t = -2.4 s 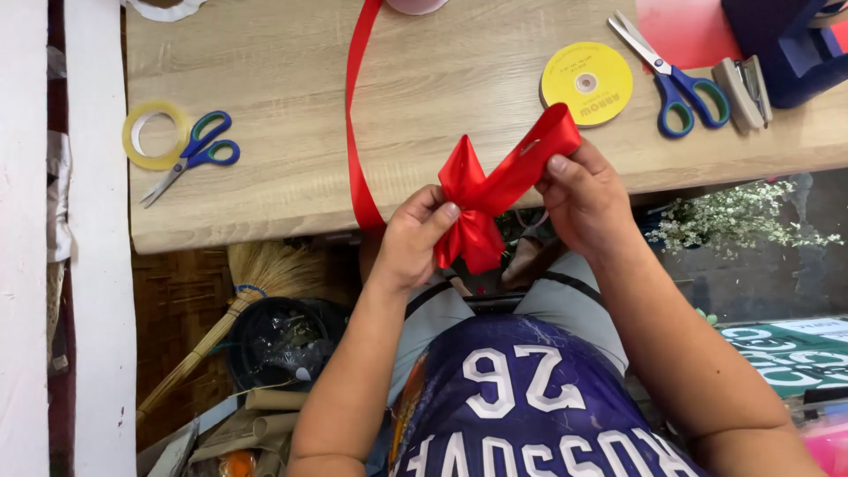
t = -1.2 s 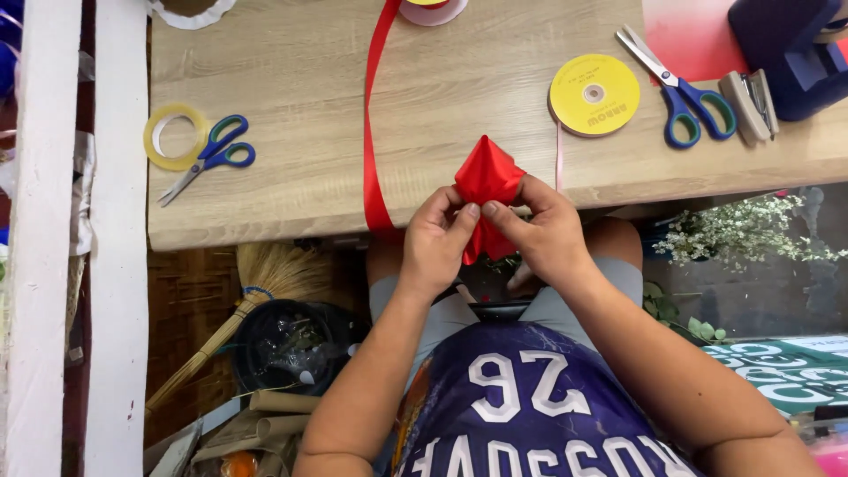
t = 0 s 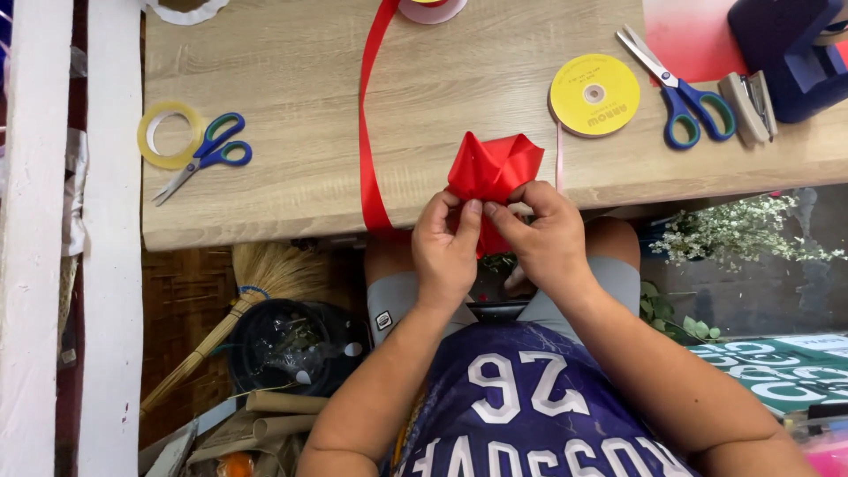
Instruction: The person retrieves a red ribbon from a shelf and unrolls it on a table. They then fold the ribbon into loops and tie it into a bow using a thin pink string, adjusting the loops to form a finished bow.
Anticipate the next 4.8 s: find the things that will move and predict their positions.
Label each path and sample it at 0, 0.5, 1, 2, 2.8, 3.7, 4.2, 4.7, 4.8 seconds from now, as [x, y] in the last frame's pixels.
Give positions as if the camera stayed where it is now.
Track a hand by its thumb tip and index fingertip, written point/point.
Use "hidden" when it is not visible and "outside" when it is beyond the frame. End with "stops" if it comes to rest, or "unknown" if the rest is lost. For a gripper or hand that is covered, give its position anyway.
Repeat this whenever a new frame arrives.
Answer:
red satin ribbon bow: [490, 186] [496, 189] [501, 197] [509, 196] stops
left hand: [475, 203]/[475, 208] [480, 206]/[478, 211] [487, 211]/[484, 217] [491, 206]/[492, 215] [498, 212]/[491, 219] [496, 209]/[500, 216] [502, 212]/[497, 219] [494, 208]/[494, 218] [496, 209]/[493, 220]
right hand: [484, 207]/[497, 206] [500, 202]/[510, 197] [506, 213]/[512, 207] [512, 222]/[510, 208] [513, 222]/[520, 207] [511, 233]/[521, 204] [517, 227]/[526, 205] [512, 233]/[517, 210] [512, 233]/[517, 212]

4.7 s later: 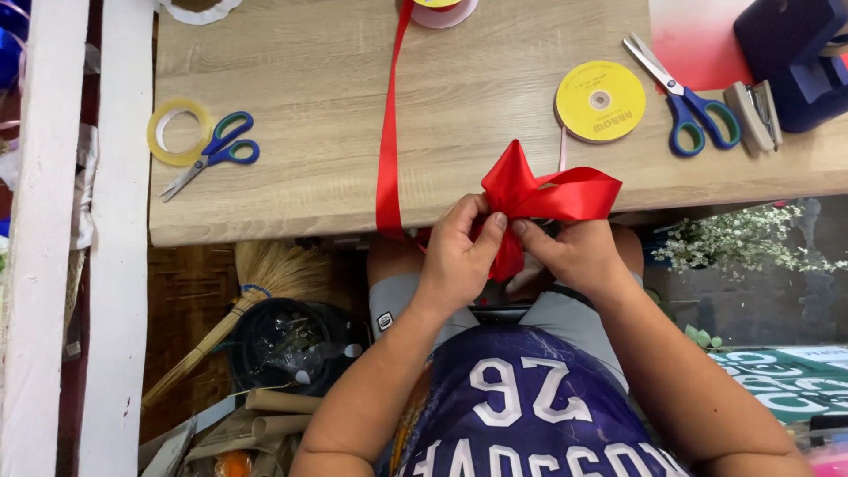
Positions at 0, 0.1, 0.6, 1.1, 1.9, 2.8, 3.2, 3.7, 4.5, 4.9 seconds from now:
red satin ribbon bow: [519, 203] [519, 204] [515, 201] [519, 202] [498, 198] [513, 211] [503, 219] [498, 221] [479, 200] [475, 208]
left hand: [499, 212]/[498, 222] [500, 213]/[497, 224] [506, 218]/[501, 228] [509, 217]/[503, 225] [473, 208]/[476, 217] [498, 224]/[490, 225] [474, 215]/[480, 218] [477, 219]/[480, 228] [458, 193]/[467, 193] [444, 195]/[454, 193]
right hand: [516, 237]/[520, 215] [516, 238]/[521, 216] [519, 226]/[525, 212] [515, 214]/[523, 200] [511, 257]/[496, 227] [521, 272]/[508, 249] [616, 218]/[541, 198] [604, 236]/[593, 238] [520, 244]/[511, 221] [509, 271]/[497, 249]

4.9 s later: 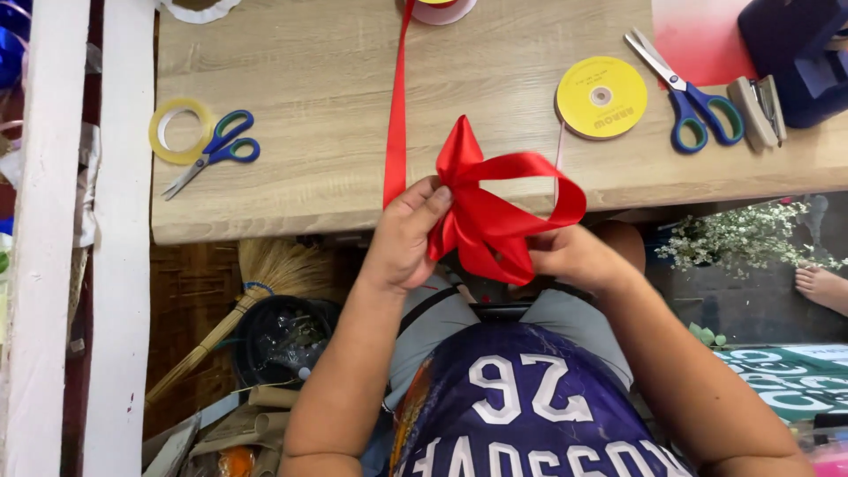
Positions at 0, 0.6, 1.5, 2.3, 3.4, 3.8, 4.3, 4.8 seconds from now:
red satin ribbon bow: [477, 203] [469, 205] [386, 147] [484, 203] [490, 188] [487, 197] [483, 190] [483, 189]
left hand: [446, 190]/[455, 187] [443, 186]/[448, 190] [356, 135]/[360, 139] [447, 186]/[465, 167] [468, 182]/[469, 190] [470, 189]/[468, 200] [457, 182]/[455, 192] [460, 177]/[458, 190]
right hand: [511, 266]/[499, 245] [512, 264]/[504, 250] [559, 278]/[555, 273] [512, 201]/[531, 170] [506, 212]/[517, 214] [492, 199]/[490, 197] [553, 204]/[537, 190] [551, 220]/[542, 215]

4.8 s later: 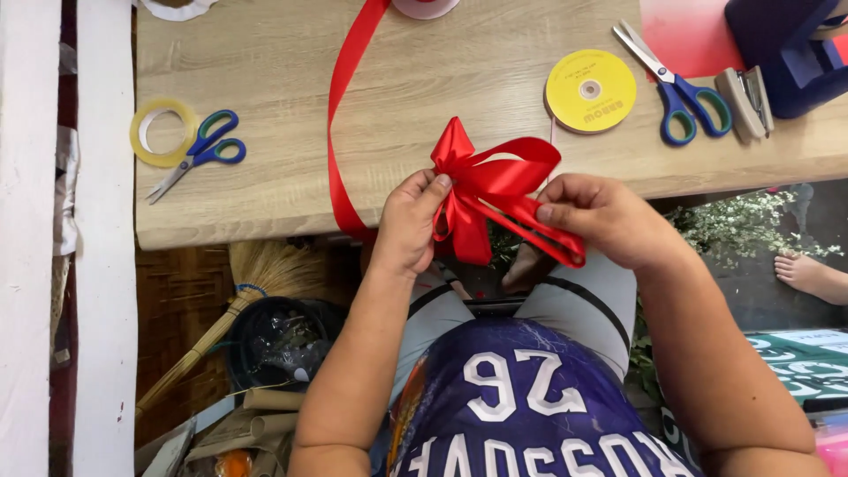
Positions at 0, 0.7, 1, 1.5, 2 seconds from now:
red satin ribbon bow: [470, 187] [489, 190] [484, 191] [488, 195] [478, 181]
left hand: [447, 175]/[445, 188] [472, 190]/[474, 199] [470, 199]/[470, 207] [476, 196]/[479, 206] [468, 191]/[465, 206]
right hand: [539, 217]/[530, 211] [492, 209]/[501, 186] [479, 197]/[492, 184] [481, 205]/[485, 195] [480, 203]/[493, 233]

